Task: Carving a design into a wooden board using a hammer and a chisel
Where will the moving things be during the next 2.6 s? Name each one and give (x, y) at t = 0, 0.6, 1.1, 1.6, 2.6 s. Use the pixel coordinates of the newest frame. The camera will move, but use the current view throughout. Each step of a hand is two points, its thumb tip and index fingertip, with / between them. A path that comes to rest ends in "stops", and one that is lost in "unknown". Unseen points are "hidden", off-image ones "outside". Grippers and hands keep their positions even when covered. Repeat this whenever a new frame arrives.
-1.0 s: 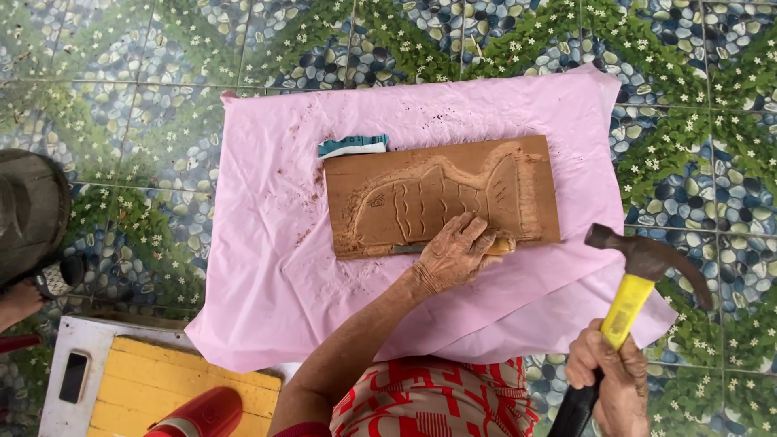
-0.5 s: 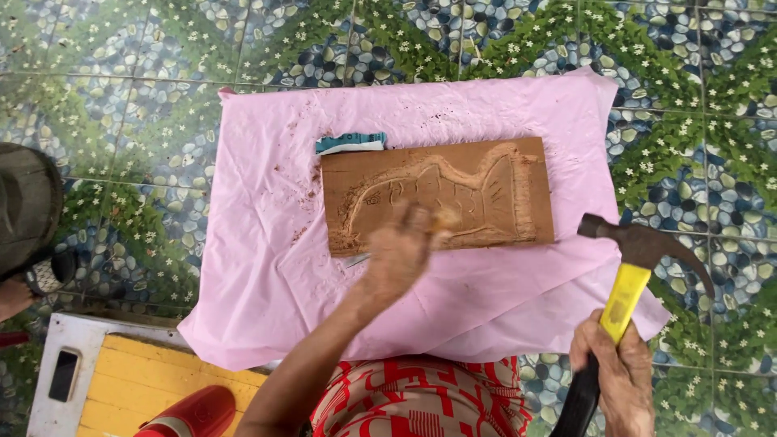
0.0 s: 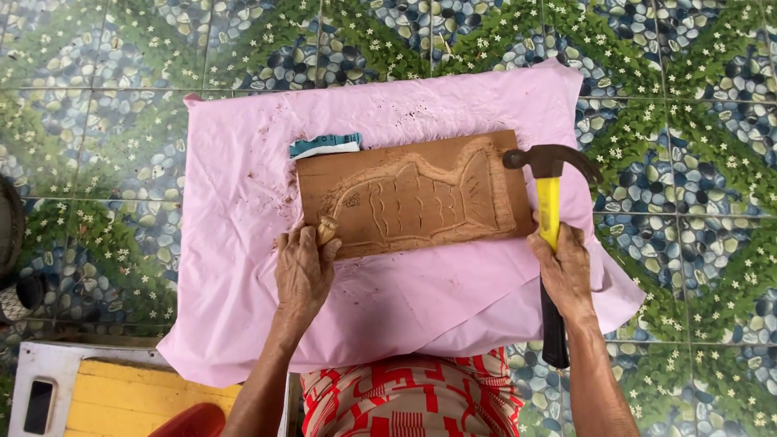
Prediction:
claw hammer with yellow and black handle: (549, 226) (561, 237) (480, 256) stops
wooden-handled chisel: (313, 238) (315, 274) (432, 303) (451, 273) (447, 268)
left hand: (340, 240)/(318, 240) (361, 274)/(346, 263) (480, 332)/(465, 308) (492, 282)/(477, 261) (496, 280)/(480, 266)
right hand: (535, 237)/(544, 234) (539, 253)/(545, 263) (474, 269)/(467, 273) (483, 280)/(473, 285) (486, 280)/(483, 291)

